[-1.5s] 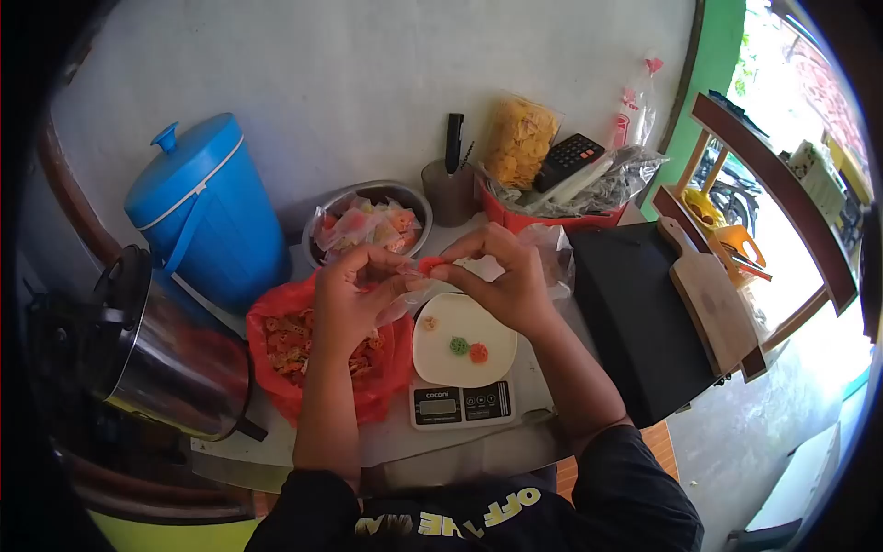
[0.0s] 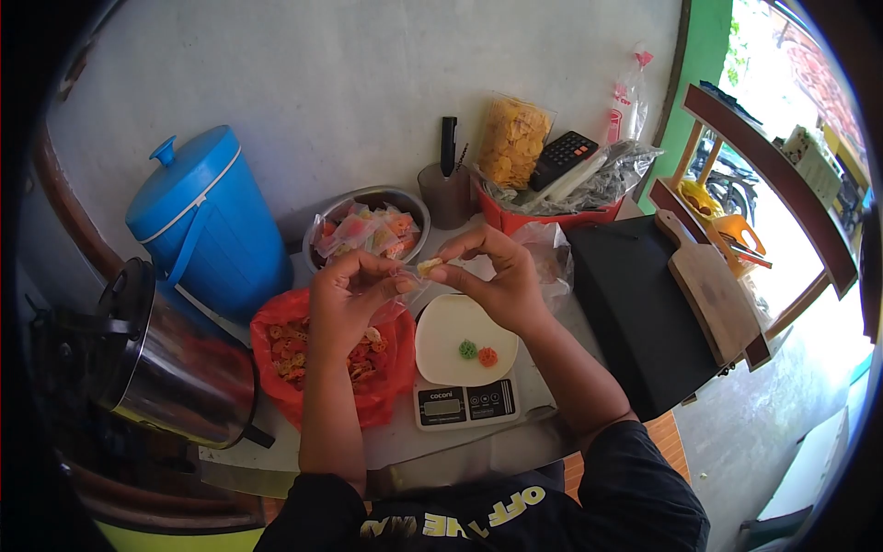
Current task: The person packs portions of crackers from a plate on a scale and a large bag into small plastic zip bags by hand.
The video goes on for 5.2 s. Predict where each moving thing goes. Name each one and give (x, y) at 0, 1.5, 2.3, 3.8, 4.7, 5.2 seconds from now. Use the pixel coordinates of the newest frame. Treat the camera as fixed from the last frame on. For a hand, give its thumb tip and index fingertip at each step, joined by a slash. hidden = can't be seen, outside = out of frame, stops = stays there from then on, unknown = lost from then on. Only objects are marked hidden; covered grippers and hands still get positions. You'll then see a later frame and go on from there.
small clear zip bag: (402, 293) (413, 297) (383, 287) (427, 302) (412, 328) (367, 205)
green cracker: (468, 351) (422, 285) (379, 295) hidden hidden hidden
orange cracker: (487, 357) (487, 357) (478, 359) (427, 307) (412, 333) hidden
left hand: (405, 280)/(395, 269) (412, 282)/(407, 268) (381, 268)/(371, 258) (415, 278)/(406, 258) (407, 302)/(403, 264) (342, 266)/(329, 233)
right hand: (436, 276)/(444, 258) (443, 290)/(441, 278) (487, 360)/(463, 335) (448, 288)/(447, 250) (435, 316)/(433, 305) (461, 263)/(453, 239)

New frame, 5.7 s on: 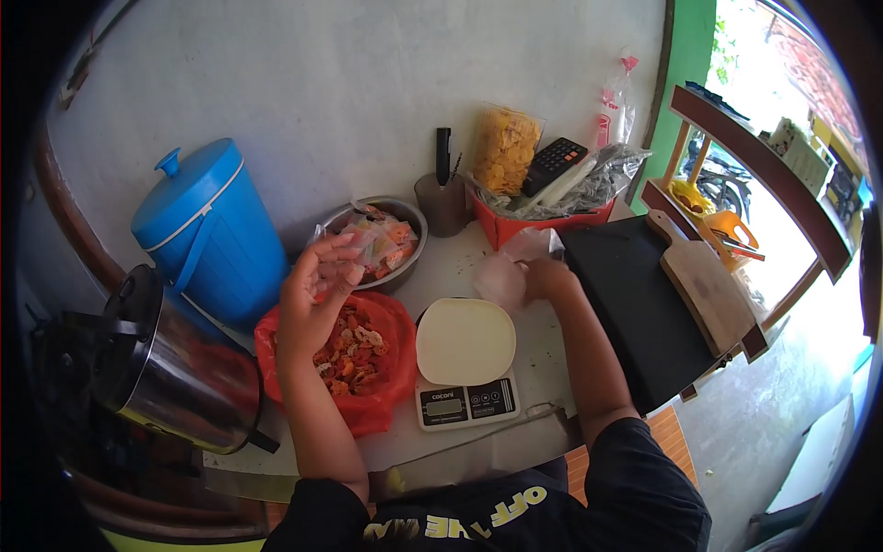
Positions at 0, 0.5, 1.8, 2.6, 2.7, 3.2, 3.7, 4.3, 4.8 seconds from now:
small clear zip bag: hidden (527, 232) (397, 300) (246, 303) (244, 304) (246, 301) (251, 302) stops
red plastic bag of crackers: (338, 359) (338, 359) (338, 359) (338, 359) (338, 359) (315, 360) stops
left hand: (359, 270)/(346, 239) (370, 273)/(357, 243) (373, 274)/(373, 266) (237, 285)/(228, 285) (236, 286)/(227, 286) (236, 283)/(226, 283) (243, 278)/(237, 282) stops
right hand: (526, 290)/(521, 278) (542, 252)/(539, 239) (404, 276)/(396, 268) (335, 344)/(330, 331) (365, 395)/(358, 380) (363, 390)/(343, 372) (356, 364)/(348, 352) (394, 343)/(386, 330) (362, 374)/(341, 365)

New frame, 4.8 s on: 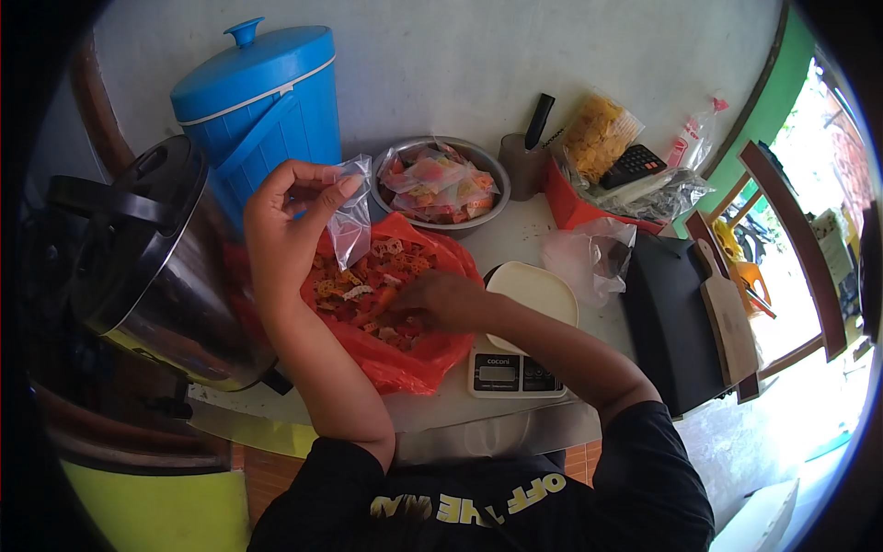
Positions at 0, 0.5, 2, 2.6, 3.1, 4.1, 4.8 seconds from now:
small clear zip bag: (349, 213) (346, 214) (345, 214) (347, 213) (347, 213) (357, 214) (470, 229)
left hand: (351, 180)/(334, 181) (346, 185)/(328, 182) (347, 181)/(330, 183) (346, 183)/(331, 182) (347, 184)/(331, 184) (358, 183)/(344, 182) (477, 195)/(462, 189)
right hand: (418, 323)/(395, 308) (421, 318)/(402, 296) (403, 303)/(388, 293) (413, 279)/(398, 262) (446, 272)/(444, 265) (402, 294)/(397, 282) (565, 267)/(554, 247)

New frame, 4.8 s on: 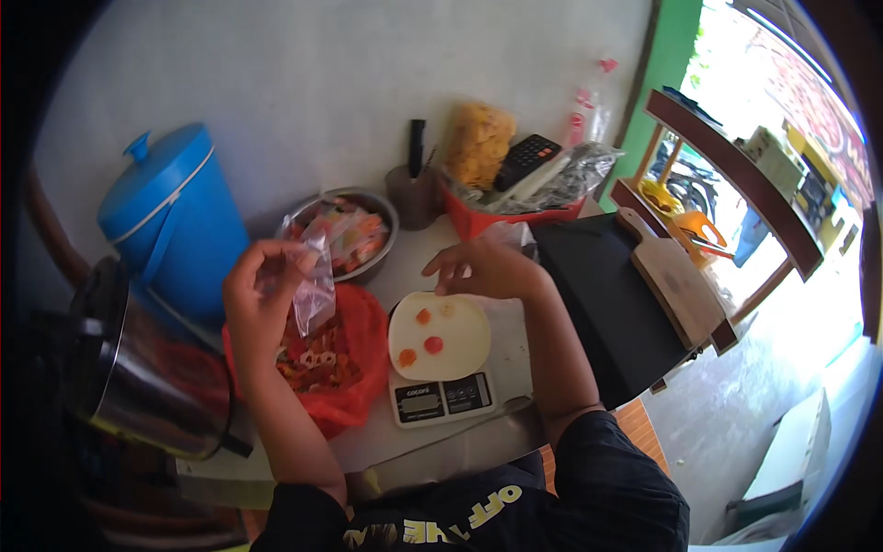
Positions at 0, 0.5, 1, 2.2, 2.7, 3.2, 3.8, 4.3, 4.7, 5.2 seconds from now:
small clear zip bag: (313, 287) (362, 287) (354, 285) (376, 296) (345, 276) (354, 283) (375, 297) (364, 287) (357, 283) (376, 291)
orange cracker: (424, 317) (424, 317) (424, 317) (424, 317) (422, 318) (413, 287) (395, 274) (373, 287) (356, 297) (373, 304)
red cracker: (433, 345) (433, 345) (433, 345) (433, 345) (433, 345) (433, 345) (433, 345) (433, 345) (433, 346) (406, 263)
beige cracker: (446, 309) (446, 309) (438, 313) (397, 267) (348, 299) (350, 304) (350, 309) (349, 312) hidden hidden
left hand: (308, 257)/(299, 254) (365, 260)/(354, 254) (353, 257)/(339, 250) (388, 280)/(380, 262) (351, 259)/(340, 248) (362, 267)/(354, 258) (388, 286)/(381, 270) (372, 271)/(367, 258) (363, 267)/(354, 255) (383, 280)/(377, 264)
right hand: (443, 289)/(430, 272) (454, 306)/(442, 288) (443, 323)/(430, 307) (420, 264)/(414, 249) (425, 320)/(419, 313) (420, 291)/(419, 281) (412, 280)/(407, 268) (419, 275)/(412, 260) (436, 352)/(431, 336) (415, 270)/(421, 258)

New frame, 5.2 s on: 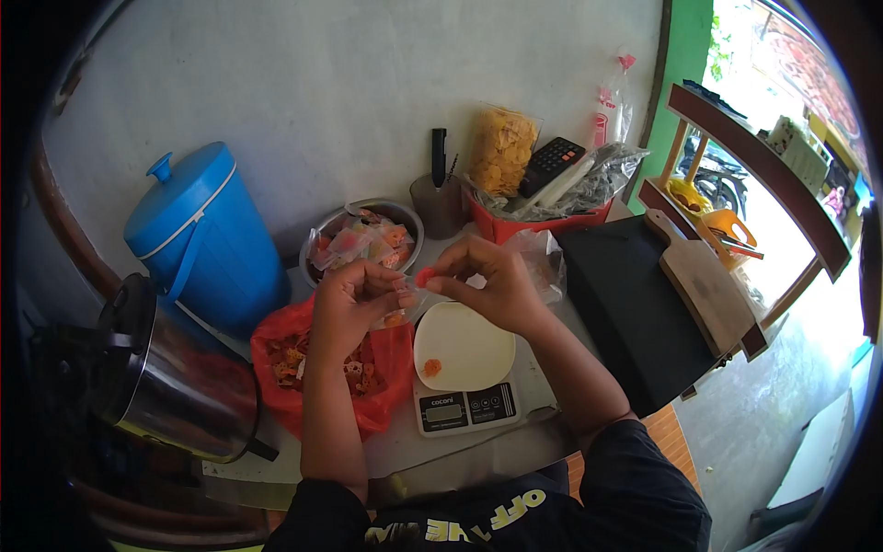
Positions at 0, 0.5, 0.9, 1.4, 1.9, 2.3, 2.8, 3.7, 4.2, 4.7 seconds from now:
small clear zip bag: (397, 305) (370, 289) (370, 279) (395, 295) (408, 304) (423, 294) (444, 285) (434, 300) (427, 303) (455, 278)
orange cracker: (432, 367) (432, 367) (433, 369) (420, 277) hidden hidden hidden hidden hidden hidden
left hand: (404, 294)/(397, 278) (370, 271)/(368, 262) (365, 267)/(360, 256) (396, 282)/(394, 267) (409, 289)/(408, 279) (420, 272)/(417, 265) (426, 276)/(418, 277) (425, 281)/(416, 283) (420, 285)/(411, 282) (290, 272)/(292, 267)
right hand: (434, 285)/(439, 272) (426, 305)/(420, 291) (435, 373)/(436, 361) (433, 285)/(435, 271) (431, 296)/(425, 284) (449, 276)/(443, 267) (455, 273)/(455, 244) (439, 288)/(440, 278) (442, 289)/(447, 279) (452, 258)/(453, 251)

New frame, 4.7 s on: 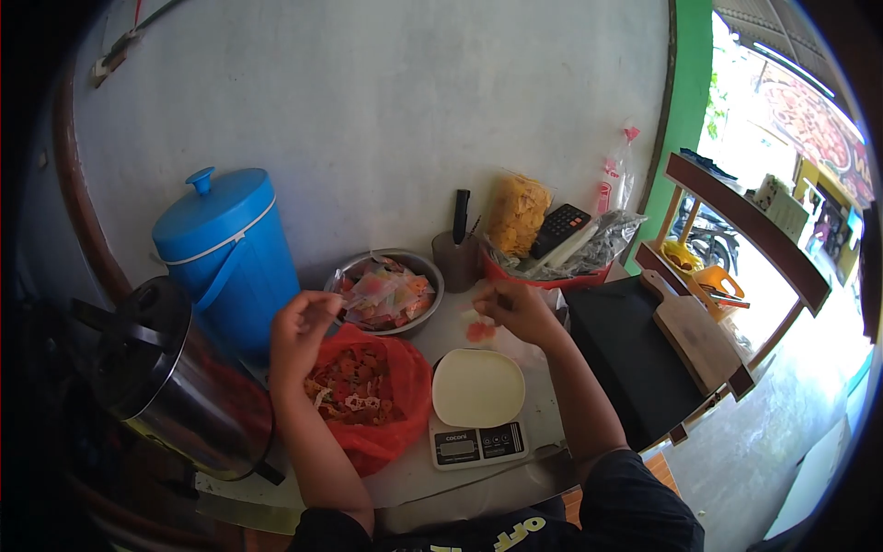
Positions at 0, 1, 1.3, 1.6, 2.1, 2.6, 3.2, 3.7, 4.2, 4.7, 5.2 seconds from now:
small clear zip bag: hidden hidden hidden (551, 291) (445, 276) (411, 308) (291, 322) (295, 331) (299, 329) (284, 329) (286, 327)
red plastic bag of crackers: (357, 395) (357, 395) (357, 395) (357, 395) (357, 395) (357, 395) (323, 395) (332, 405) stops
left hand: (337, 305)/(335, 300) (389, 311)/(385, 307) (424, 322)/(420, 315) (436, 327)/(431, 315) (422, 305)/(419, 297) (391, 305)/(386, 300) (270, 309)/(261, 307) (273, 312)/(269, 309) (282, 313)/(277, 307) stops
right hand: (479, 307)/(479, 301) (532, 334)/(532, 322) (529, 327)/(532, 318) (560, 280)/(557, 280) (477, 279)/(476, 270) (445, 331)/(439, 303) (387, 384)/(362, 365) (379, 455)/(362, 441) (374, 412)/(369, 402) (379, 380)/(368, 364) (382, 421)/(373, 407)

